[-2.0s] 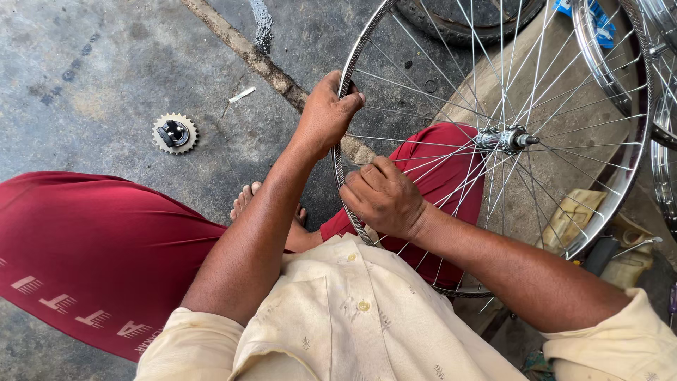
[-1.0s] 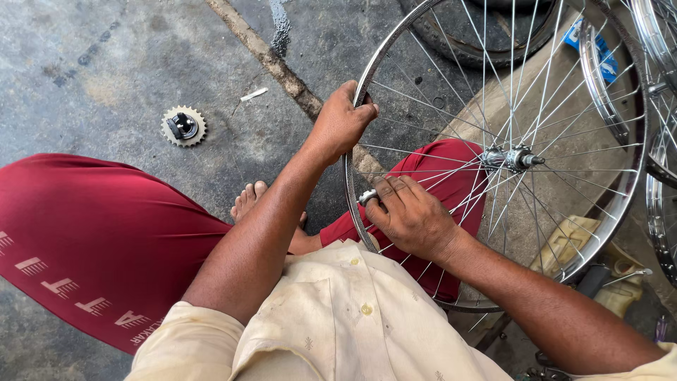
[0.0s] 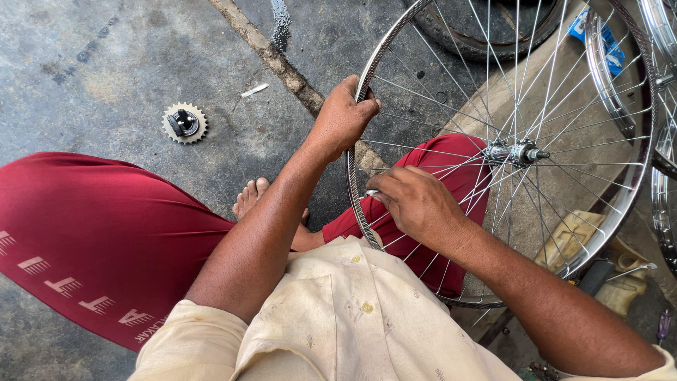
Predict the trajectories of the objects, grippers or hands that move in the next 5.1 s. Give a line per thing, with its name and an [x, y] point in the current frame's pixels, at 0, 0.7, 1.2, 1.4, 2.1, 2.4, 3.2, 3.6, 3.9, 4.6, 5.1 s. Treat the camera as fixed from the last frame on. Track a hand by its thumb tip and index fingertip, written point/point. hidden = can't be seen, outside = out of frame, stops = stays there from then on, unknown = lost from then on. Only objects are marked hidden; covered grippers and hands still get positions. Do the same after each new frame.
small round metal spoke wrench: [373, 193] [367, 196] [366, 197] [365, 197] [360, 199] [358, 194] [353, 182] [351, 180] [342, 185] [352, 178] [343, 181]
left hand: [378, 104]/[369, 103] [376, 106]/[366, 105] [375, 104]/[364, 106] [373, 108]/[363, 108] [367, 107]/[356, 107] [359, 112]/[349, 112] [358, 111]/[353, 104] stops
right hand: [378, 201]/[375, 187] [376, 207]/[377, 190] [360, 201]/[364, 197] [362, 209]/[366, 190] [368, 216]/[369, 206] [363, 225]/[371, 218] [352, 196]/[361, 168] [353, 197]/[357, 174] [356, 185]/[352, 175] [352, 197]/[360, 174] [355, 178]/[353, 171]

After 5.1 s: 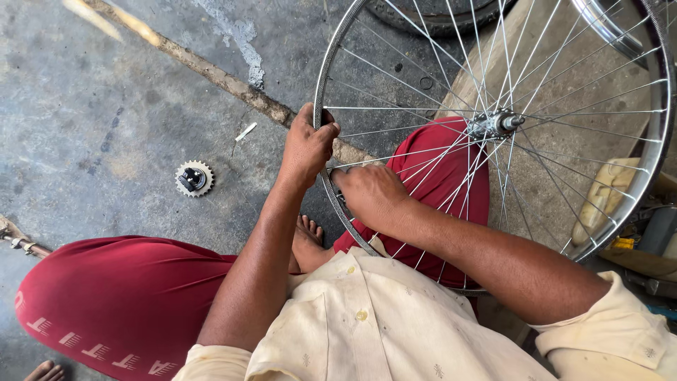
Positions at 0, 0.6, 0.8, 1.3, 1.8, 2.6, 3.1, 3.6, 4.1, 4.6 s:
small round metal spoke wrench: [341, 195] [345, 192] [346, 191] [344, 186] [345, 187] [345, 188] [345, 191] [344, 194] [362, 188] [349, 191]
right hand: [352, 189]/[348, 183] [352, 192]/[349, 182] [352, 202]/[354, 184] [354, 209]/[352, 194] [358, 197]/[344, 180] [357, 210]/[359, 194] [341, 193]/[343, 191] [350, 205]/[346, 192] [362, 193]/[359, 178] [347, 206]/[349, 182]

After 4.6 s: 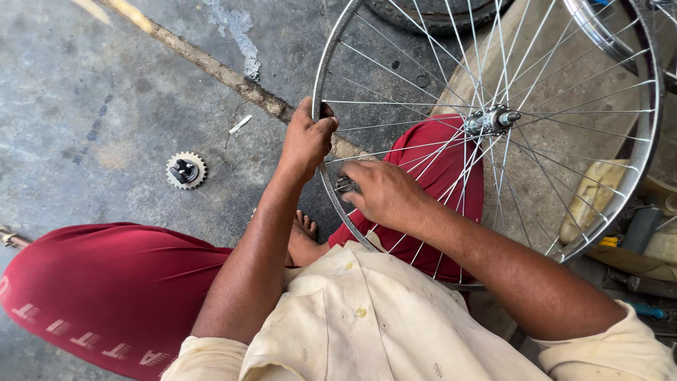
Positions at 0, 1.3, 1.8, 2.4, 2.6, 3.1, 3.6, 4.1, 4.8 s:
small round metal spoke wrench: [346, 185] hidden [361, 206] hidden hidden hidden [345, 159] [358, 185] hidden
left hand: [335, 121]/[328, 117] [335, 120]/[329, 115] [337, 119]/[331, 113] [341, 120]/[336, 114] [347, 117]/[342, 112] [353, 113]/[344, 105] [351, 101]/[330, 81] [340, 106]/[322, 87] [341, 105]/[320, 84]
right hand: [344, 200]/[346, 176] [345, 192]/[348, 187] [365, 208]/[364, 200] [356, 210]/[357, 206] [365, 215]/[362, 207] [381, 204]/[371, 195] [352, 172]/[350, 167] [367, 191]/[359, 177] [346, 194]/[346, 192]

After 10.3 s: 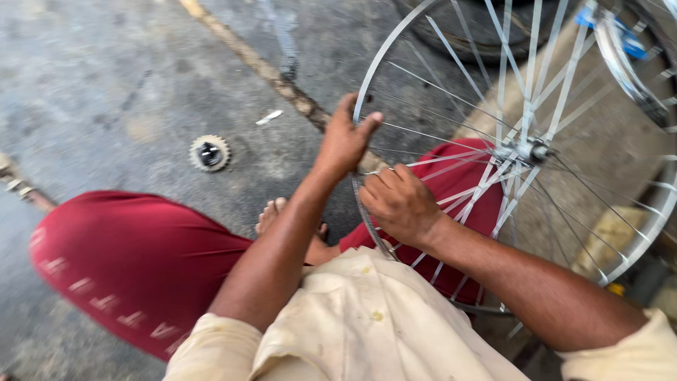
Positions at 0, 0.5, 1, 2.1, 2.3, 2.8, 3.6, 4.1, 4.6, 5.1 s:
small round metal spoke wrench: hidden [400, 189] [388, 222] hidden hidden [387, 223] [383, 225] [379, 217] [375, 208] [370, 198]
right hand: [372, 196]/[375, 199] [407, 196]/[407, 185] [396, 221]/[394, 213] [384, 231]/[386, 220] [379, 229]/[379, 222] [395, 228]/[394, 220] [374, 216]/[389, 217] [383, 225]/[383, 218] [406, 229]/[407, 222] [373, 197]/[373, 191]

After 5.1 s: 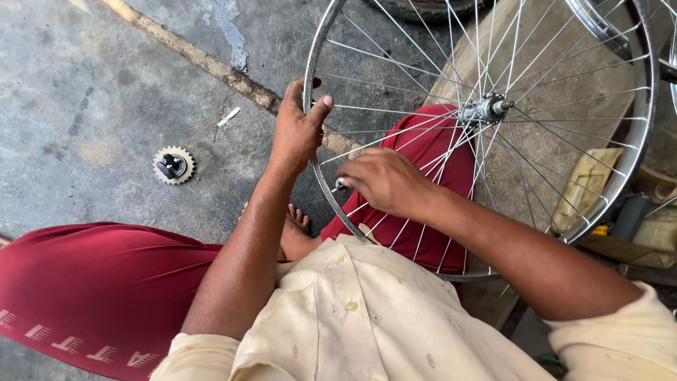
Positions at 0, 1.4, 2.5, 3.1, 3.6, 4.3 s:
small round metal spoke wrench: [342, 184] hidden [346, 204] stops
left hand: [332, 97]/[318, 84] [321, 103]/[303, 75] [325, 99]/[309, 72] [329, 101]/[308, 70] [324, 102]/[312, 72] [320, 107]/[311, 78]
right hand: [344, 183]/[344, 176] [357, 188]/[357, 178] [356, 212]/[352, 201] [360, 217]/[353, 198] [348, 206]/[344, 199] [350, 210]/[346, 205]

